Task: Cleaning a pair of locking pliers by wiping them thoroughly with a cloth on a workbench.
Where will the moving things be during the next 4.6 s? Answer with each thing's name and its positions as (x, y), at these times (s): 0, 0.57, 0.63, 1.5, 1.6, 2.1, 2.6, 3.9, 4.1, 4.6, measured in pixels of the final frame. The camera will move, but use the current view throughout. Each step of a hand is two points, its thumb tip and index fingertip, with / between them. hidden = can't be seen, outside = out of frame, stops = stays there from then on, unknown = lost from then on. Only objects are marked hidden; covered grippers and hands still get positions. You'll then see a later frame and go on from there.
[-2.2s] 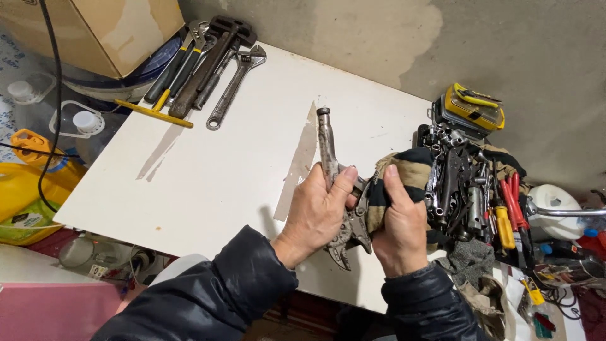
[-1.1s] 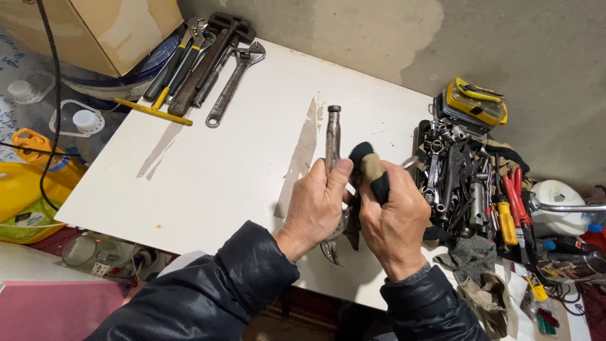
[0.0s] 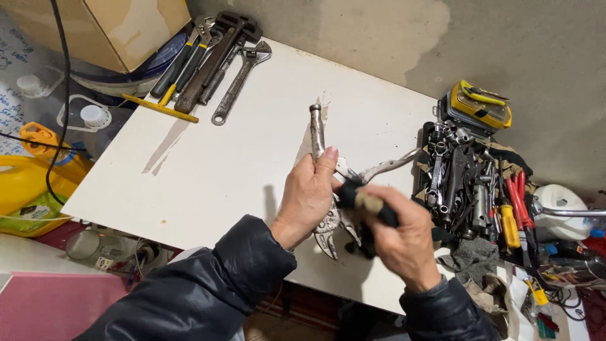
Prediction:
silver locking pliers: (339, 180) (341, 176) (342, 174) (340, 174) (340, 173) (344, 174) (346, 176) (353, 192) stops
black and tan striped cloth: (365, 210) (357, 230) (357, 224) (361, 229) (379, 224) (374, 215) (362, 219) (375, 213) (387, 205) (376, 213)
left hand: (332, 148)/(333, 175) (333, 149)/(336, 169) (333, 149)/(335, 170) (326, 142)/(332, 163) (323, 140)/(331, 163) (330, 141)/(336, 164) (333, 144)/(337, 173) (350, 163)/(348, 190) stops
right hand: (363, 206)/(355, 196) (356, 227)/(354, 219) (355, 222)/(354, 214) (369, 230)/(359, 219) (386, 215)/(378, 209) (379, 199)/(383, 193) (350, 213)/(348, 191) (374, 192)/(372, 185) (393, 180)/(392, 172) (375, 200)/(373, 185)

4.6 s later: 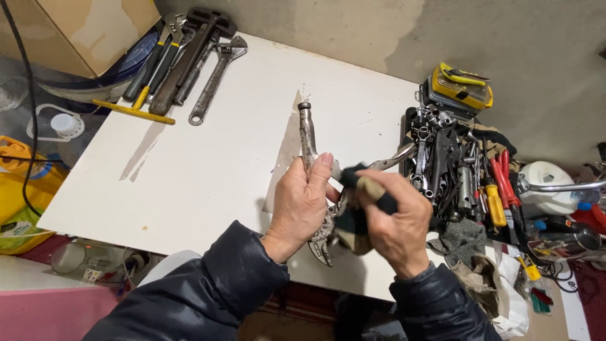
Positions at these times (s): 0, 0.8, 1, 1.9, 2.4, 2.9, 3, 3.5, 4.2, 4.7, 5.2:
silver locking pliers: (334, 183) (334, 185) (332, 193) (337, 202) (339, 201) (331, 201) (331, 201) (342, 202) (341, 205) (343, 201) (342, 186)
black and tan striped cloth: (360, 204) (354, 210) (359, 209) (375, 191) (377, 193) (365, 198) (357, 210) (402, 183) (419, 181) (381, 203) (375, 200)
left hand: (329, 152)/(332, 182) (324, 152)/(325, 183) (330, 160)/(333, 192) (349, 177)/(347, 191) (349, 183)/(354, 192) (346, 178)/(348, 190) (342, 179)/(345, 190) (348, 184)/(354, 196) (345, 190)/(351, 200) (348, 185)/(357, 196) (356, 153)/(349, 184)
right hand: (359, 191)/(356, 176) (342, 209)/(337, 190) (354, 197)/(350, 179) (372, 175)/(369, 163) (379, 179)/(373, 166) (362, 184)/(357, 170) (354, 185)/(349, 170) (421, 156)/(423, 144) (440, 155)/(442, 139) (384, 173)/(386, 157) (395, 167)/(401, 160)

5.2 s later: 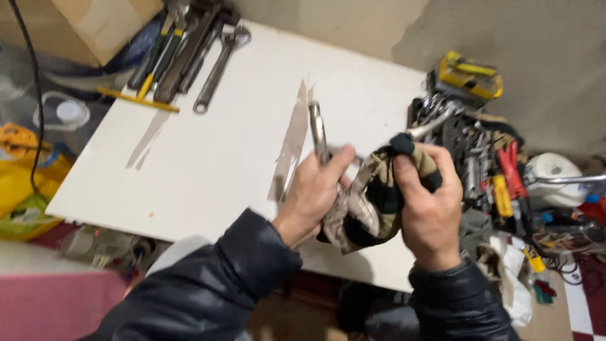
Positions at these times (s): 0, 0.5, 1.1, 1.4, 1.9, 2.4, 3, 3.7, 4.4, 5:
silver locking pliers: (347, 175) (342, 152) (343, 155) (341, 155) (347, 156) (346, 159) (335, 160) (327, 163) (321, 156) (322, 157)
black and tan striped cloth: (381, 189) (360, 204) (362, 204) (367, 214) (367, 211) (363, 215) (364, 201) (340, 216) (346, 226) (348, 233)
left hand: (361, 142)/(354, 174) (335, 140)/(333, 150) (335, 143)/(333, 151) (332, 137)/(328, 144) (339, 142)/(333, 154) (338, 146)/(330, 158) (326, 141)/(321, 160) (310, 142)/(314, 165) (304, 132)/(313, 162) (305, 133)/(315, 162)
right hand: (400, 156)/(406, 149) (356, 186)/(374, 167) (359, 183)/(371, 203) (361, 199)/(372, 215) (352, 201)/(365, 212) (344, 194)/(374, 212) (355, 192)/(375, 187) (335, 206)/(329, 192) (344, 201)/(336, 197) (337, 206)/(333, 197)

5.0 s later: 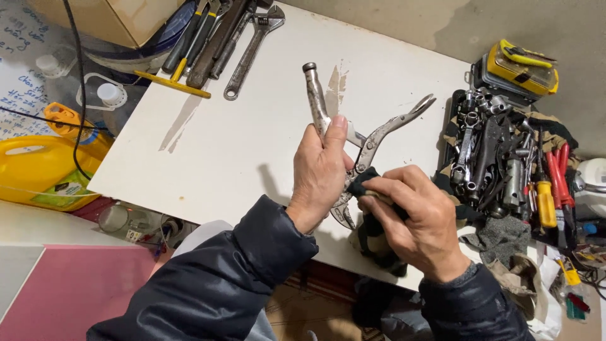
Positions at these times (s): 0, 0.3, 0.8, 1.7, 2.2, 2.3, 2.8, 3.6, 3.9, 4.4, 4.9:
silver locking pliers: (353, 142) (359, 145) (358, 141) (357, 141) (337, 130) (338, 130) (340, 137) (342, 138) (337, 129) stops
black and tan striped cloth: (374, 223) (373, 211) (374, 193) (372, 225) (385, 208) (375, 206) (372, 210) (373, 215) (394, 199) (377, 207) (383, 205)
left hand: (338, 116)/(345, 147) (346, 122)/(347, 151) (340, 120)/(345, 144) (339, 119)/(350, 145) (312, 105)/(314, 133) (324, 107)/(319, 108) (350, 130)/(348, 136) (352, 137)/(350, 132) (344, 125)/(332, 128) (344, 125)/(335, 120) (339, 126)/(328, 121)
right hand: (365, 194)/(361, 184) (364, 188)/(363, 183) (372, 193)/(381, 166) (377, 178)/(378, 203) (401, 186)/(390, 169) (382, 193)/(377, 175) (386, 174)/(388, 193) (390, 178)/(383, 184) (421, 172)/(433, 167) (396, 177)/(399, 167) (402, 174)/(410, 173)

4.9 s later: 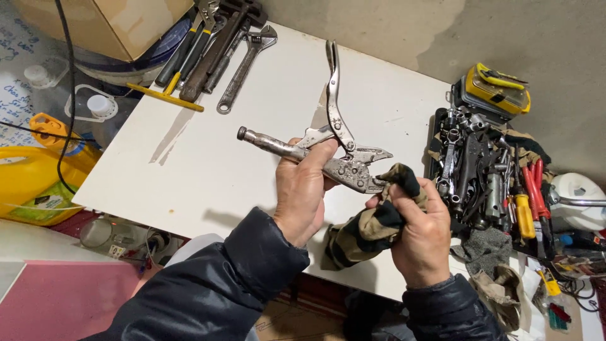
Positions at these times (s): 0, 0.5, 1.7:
silver locking pliers: (331, 145) (333, 145) (365, 162)
left hand: (333, 142)/(322, 138) (337, 145)/(328, 132) (370, 167)/(352, 180)
right hand: (392, 189)/(400, 188) (384, 192)/(388, 187) (399, 183)/(405, 179)

